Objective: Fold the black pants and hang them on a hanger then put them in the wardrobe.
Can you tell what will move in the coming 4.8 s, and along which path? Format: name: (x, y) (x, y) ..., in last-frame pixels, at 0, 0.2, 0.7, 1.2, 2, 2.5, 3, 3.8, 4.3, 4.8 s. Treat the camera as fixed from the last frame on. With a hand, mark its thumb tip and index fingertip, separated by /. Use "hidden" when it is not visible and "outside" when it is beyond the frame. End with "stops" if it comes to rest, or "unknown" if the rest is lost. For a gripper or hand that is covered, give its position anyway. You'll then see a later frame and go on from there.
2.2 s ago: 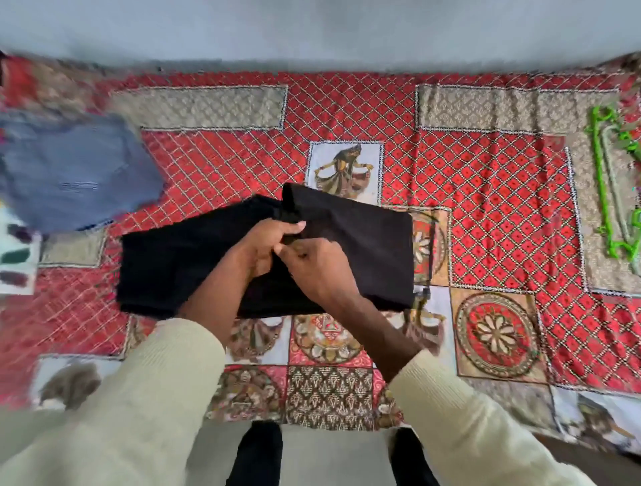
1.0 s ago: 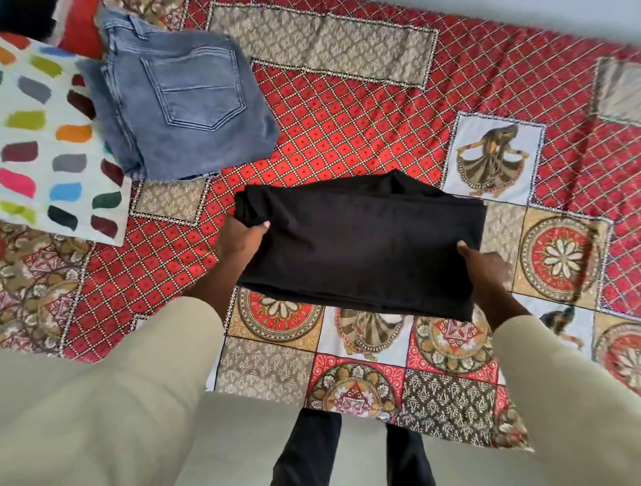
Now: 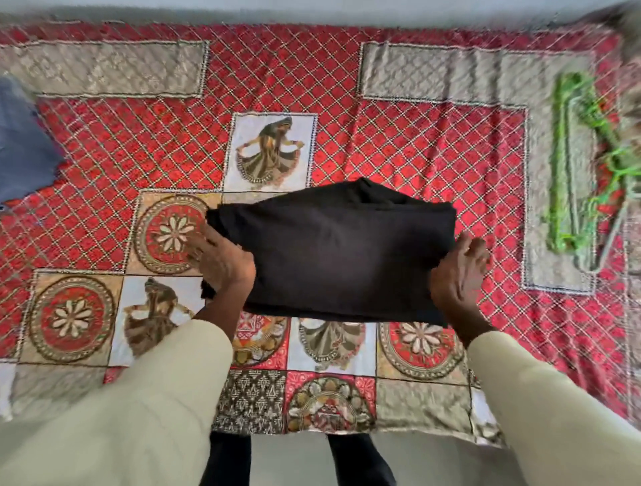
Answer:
black pants: (339, 256) (340, 255) (328, 246) (328, 246) (328, 246) (327, 255) (326, 253) (291, 238) (269, 243) (255, 239)
green plastic hanger: (591, 162) (591, 162) (591, 162) (612, 154) (455, 242) (450, 265) (444, 255) (366, 241) (362, 251) (355, 230)
left hand: (239, 249)/(205, 229) (282, 259)/(279, 234) (491, 220)/(497, 179) (510, 211)/(515, 188) (420, 268)/(431, 272) (459, 276)/(444, 255) (448, 268)/(449, 255) (260, 240)/(279, 192) (196, 259)/(211, 229) (188, 254)/(202, 225)
right hand: (446, 267)/(461, 244) (426, 268)/(424, 249) (580, 247)/(587, 238) (614, 238)/(609, 232) (505, 252)/(498, 256) (491, 273)/(490, 271) (482, 270)/(483, 269) (387, 248)/(385, 247) (379, 256)/(379, 253) (369, 226)/(366, 230)

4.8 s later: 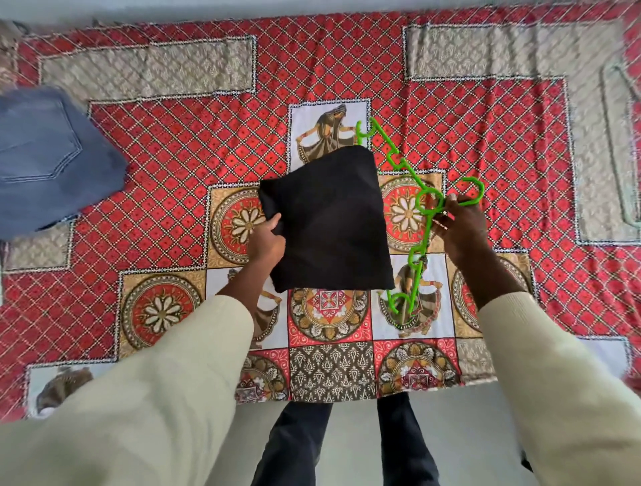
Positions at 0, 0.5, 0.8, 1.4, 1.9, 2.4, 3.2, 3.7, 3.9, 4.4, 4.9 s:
black pants: (330, 222) (332, 219) (351, 224) hidden hidden hidden hidden hidden hidden hidden hidden
green plastic hanger: (419, 206) (416, 183) (425, 170) hidden hidden hidden hidden hidden hidden hidden hidden
left hand: (271, 242)/(276, 214) (279, 243)/(276, 207) (287, 225)/(265, 171) unknown
right hand: (448, 198)/(448, 201) (450, 167)/(448, 174) (465, 140)/(467, 153) unknown

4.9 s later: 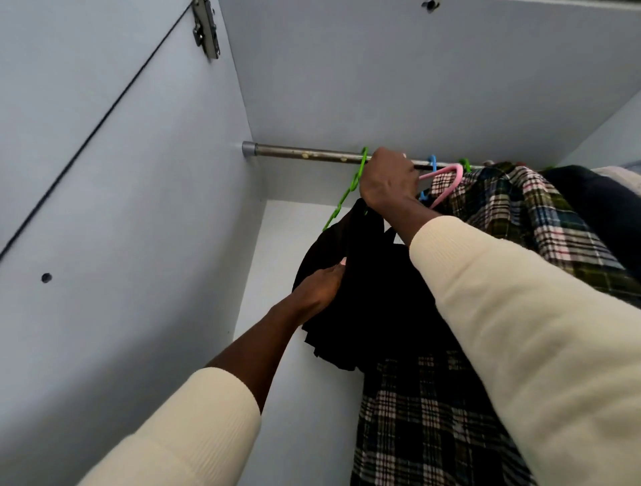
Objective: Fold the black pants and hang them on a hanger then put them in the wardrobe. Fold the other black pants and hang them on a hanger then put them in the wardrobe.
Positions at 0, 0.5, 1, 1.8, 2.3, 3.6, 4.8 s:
black pants: (346, 286) (338, 304) (356, 267) hidden hidden hidden hidden
left hand: (352, 254)/(354, 273) (323, 278)/(328, 294) (328, 309)/(326, 330) unknown
right hand: (383, 165)/(378, 167) (333, 235)/(376, 222) (377, 290)/(403, 276) unknown

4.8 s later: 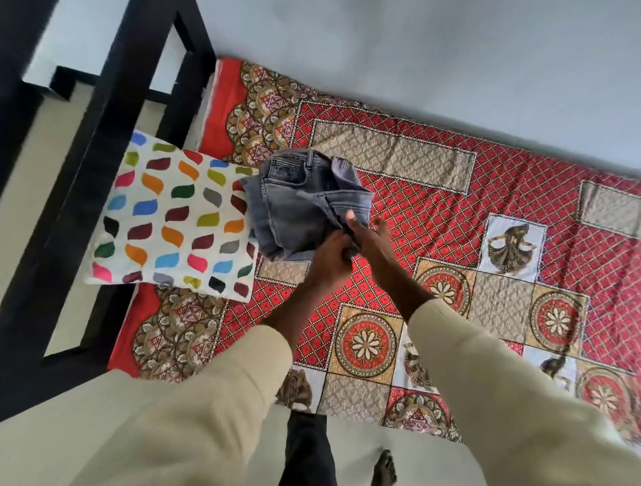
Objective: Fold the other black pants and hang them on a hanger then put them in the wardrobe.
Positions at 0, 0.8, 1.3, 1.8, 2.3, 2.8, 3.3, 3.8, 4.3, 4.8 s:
gray-blue jeans: (306, 203) outside outside outside outside outside outside outside outside hidden
left hand: (345, 255)/(352, 249) (619, 455)/(577, 374) outside outside outside unknown

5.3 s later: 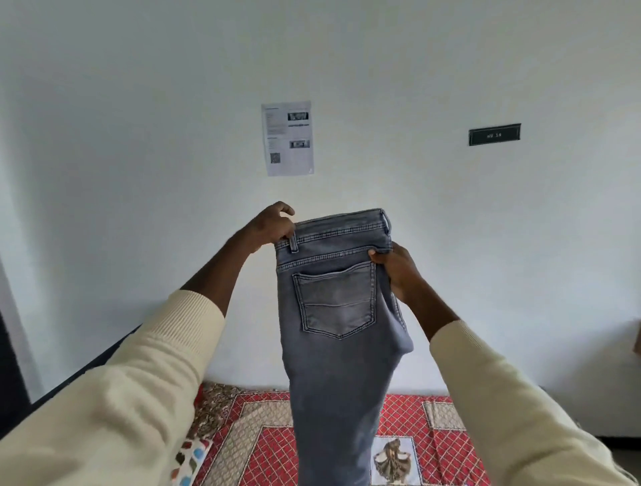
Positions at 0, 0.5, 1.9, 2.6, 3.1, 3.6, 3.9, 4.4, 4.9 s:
gray-blue jeans: (340, 346) (382, 380) (374, 429) outside outside outside outside outside outside
left hand: (292, 231)/(294, 219) (359, 261)/(351, 257) (295, 357)/(281, 366) outside outside outside outside outside outside
right hand: (367, 256)/(365, 249) (366, 273)/(366, 267) (386, 367)/(394, 365) outside outside outside outside outside outside

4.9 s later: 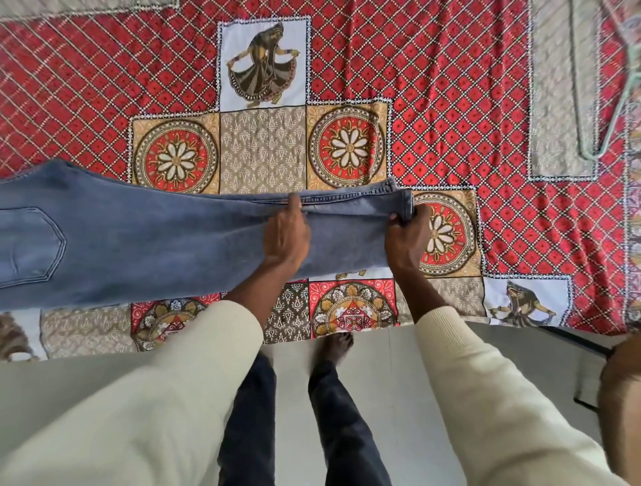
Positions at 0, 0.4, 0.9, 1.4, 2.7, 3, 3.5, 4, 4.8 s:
gray-blue jeans: (160, 246) (170, 244) (143, 245) (72, 238) (115, 213) (253, 181) (270, 182) stops
left hand: (296, 209)/(295, 201) (333, 242)/(318, 207) (316, 182)/(325, 205) outside outside (138, 173)/(116, 173) (260, 192)/(239, 155) (258, 189)/(225, 153) (539, 138)/(533, 117)
right hand: (397, 217)/(406, 215) (372, 220)/(397, 214) (329, 215)/(333, 202) (55, 237)/(60, 219) (177, 203)/(201, 192) (337, 177)/(341, 169) (278, 190)/(292, 165) (313, 195)/(336, 161) (610, 156)/(601, 155)

